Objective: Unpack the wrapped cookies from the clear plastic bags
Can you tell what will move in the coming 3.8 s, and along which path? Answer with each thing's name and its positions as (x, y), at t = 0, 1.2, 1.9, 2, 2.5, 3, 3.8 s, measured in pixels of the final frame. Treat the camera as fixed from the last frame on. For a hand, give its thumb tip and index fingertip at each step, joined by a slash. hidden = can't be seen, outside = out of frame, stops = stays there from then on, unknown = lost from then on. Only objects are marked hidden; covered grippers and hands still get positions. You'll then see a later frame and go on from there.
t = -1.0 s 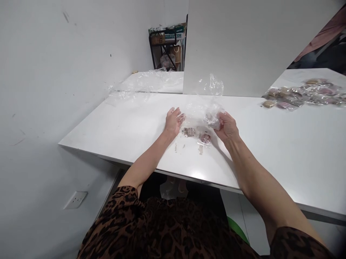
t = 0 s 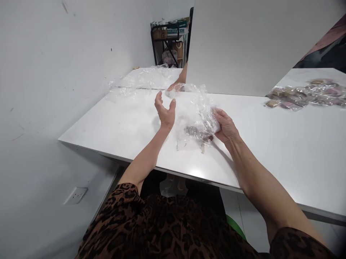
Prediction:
clear plastic bag: (194, 115) (198, 120) (185, 123) (185, 123) (182, 120) (192, 133) (201, 116)
left hand: (174, 98)/(165, 94) (188, 105)/(193, 110) (180, 103)/(178, 105) (180, 102)/(178, 105) (169, 96)/(167, 104) (193, 102)/(186, 108) (194, 106)/(192, 111)
right hand: (211, 113)/(213, 111) (218, 110)/(214, 107) (218, 136)/(203, 133) (209, 138)/(198, 136) (202, 147)/(199, 151) (191, 129)/(199, 111) (220, 111)/(214, 112)

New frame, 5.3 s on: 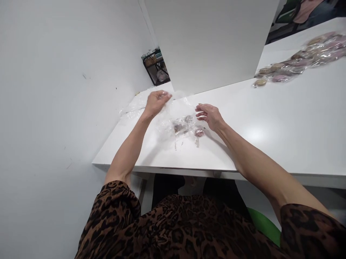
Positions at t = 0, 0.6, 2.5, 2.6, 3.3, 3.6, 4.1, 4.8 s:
clear plastic bag: (173, 117) (161, 93) (129, 102) (129, 102) (129, 102) hidden hidden hidden
wrapped pink cookie: (200, 132) (200, 132) (200, 132) (200, 132) (200, 132) (200, 132) (200, 132) (214, 141)
wrapped dark brown cookie: (180, 127) (188, 124) (188, 124) (189, 125) (200, 124) (204, 115) (191, 121) (192, 146)
pair of wrapped pale cookies: hidden (182, 129) (182, 129) (182, 129) (183, 126) (187, 124) (186, 124) (175, 121)
left hand: (173, 94)/(169, 98) (162, 66)/(156, 75) (151, 106)/(147, 106) (167, 117)/(164, 117) (186, 127)/(182, 124) (191, 129)/(185, 125) (192, 126)/(187, 125) (185, 122)/(180, 120)
right hand: (197, 103)/(198, 108) (200, 102)/(202, 107) (192, 117)/(195, 117) (191, 123)/(196, 121) (196, 128)/(204, 122) (197, 114)/(209, 111) (196, 121)/(206, 117) (200, 145)/(209, 138)

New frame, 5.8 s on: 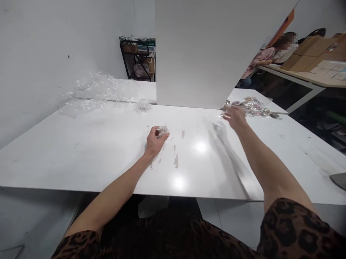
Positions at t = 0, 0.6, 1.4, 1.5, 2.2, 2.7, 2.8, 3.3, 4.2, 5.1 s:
pair of wrapped pale cookies: (162, 131) (177, 154) (240, 109) (237, 107) hidden hidden hidden hidden hidden hidden
clear plastic bag: (143, 106) (143, 106) (143, 106) (143, 106) (147, 111) (155, 116) (169, 123) (169, 137) (167, 132) (157, 133)
left hand: (169, 134)/(162, 130) (183, 159)/(183, 141) (186, 153)/(186, 141) (184, 148)/(185, 141) (168, 133)/(169, 128) (163, 129)/(166, 124) (159, 127)/(161, 122) (155, 120)/(169, 128) (148, 122)/(154, 118) (134, 121)/(141, 116)
right hand: (220, 110)/(224, 110) (179, 152)/(177, 148) (244, 104)/(247, 107) unknown

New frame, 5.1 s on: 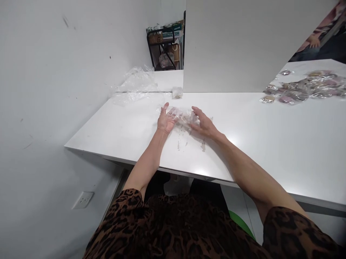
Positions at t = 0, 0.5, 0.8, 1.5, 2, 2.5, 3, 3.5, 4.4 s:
clear plastic bag: (183, 118) (191, 117) (195, 119) (211, 115) (224, 103) (249, 84) (229, 110) (244, 101) (340, 120)
left hand: (163, 106)/(168, 102) (167, 106)/(173, 114) (169, 103)/(173, 117) (173, 105)/(176, 111) (171, 86)/(178, 88) (183, 61)/(185, 56) (172, 85)/(171, 69) (179, 78)/(180, 56) (217, 93)/(212, 90)
right hand: (186, 126)/(189, 108) (211, 101)/(210, 110) (194, 113)/(196, 111) (208, 108)/(211, 109) (207, 106)/(208, 108) (207, 110)/(207, 109) (215, 107)/(211, 109) (251, 81)/(239, 87) (251, 84)/(239, 93)

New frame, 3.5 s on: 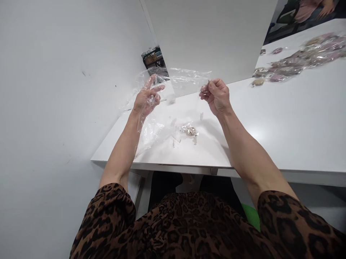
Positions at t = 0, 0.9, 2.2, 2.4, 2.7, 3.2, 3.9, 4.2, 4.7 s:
clear plastic bag: (170, 101) (181, 103) (131, 105) (122, 96) (133, 104) stops
clear plastic bag: (170, 100) (170, 100) (170, 100) (170, 100) (170, 100) (170, 97) (181, 111) (179, 115) (176, 115)
left hand: (156, 91)/(155, 75) (186, 94)/(184, 93) (137, 100)/(135, 101) (131, 92)/(131, 93) (155, 101)/(153, 99) (171, 100)/(171, 96) (178, 115)/(178, 113) (171, 112)/(173, 115) (161, 111)/(167, 112)
right hand: (207, 78)/(207, 84) (201, 82)/(202, 90) (176, 118)/(179, 119) (177, 118)/(180, 120) (178, 117)/(181, 119) (177, 114)/(181, 117) (181, 110)/(187, 105) (182, 113)/(186, 106) (181, 108)/(187, 110)

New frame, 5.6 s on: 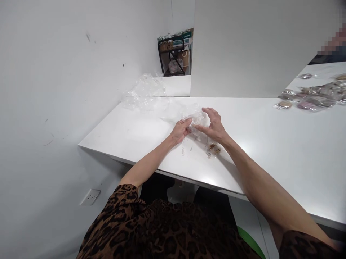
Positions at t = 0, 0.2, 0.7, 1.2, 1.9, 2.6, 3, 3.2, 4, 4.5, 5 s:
clear plastic bag: (197, 124) (200, 125) (182, 133) (180, 139) (182, 137) (185, 105) (201, 85) (211, 75) (207, 143) (152, 68) (152, 86)
wrapped golden cookie: hidden hidden (198, 119) (204, 117) (212, 115) (207, 131) stops
left hand: (194, 118)/(194, 119) (196, 119)/(198, 118) (180, 110)/(192, 114) (185, 114)/(194, 114) (169, 105)/(182, 100) (170, 59)/(195, 48) (181, 29)/(214, 10) (190, 14)/outside (196, 129)/(193, 128) (143, 75)/(144, 72) unknown
right hand: (194, 124)/(202, 111) (203, 115)/(205, 115) (189, 152)/(182, 145) (200, 122)/(206, 112) (209, 122)/(213, 113) (219, 118)/(220, 110) (215, 113)/(217, 99) (209, 118)/(209, 104) (208, 114)/(211, 112) (222, 106)/(225, 104) (220, 116)/(224, 114)

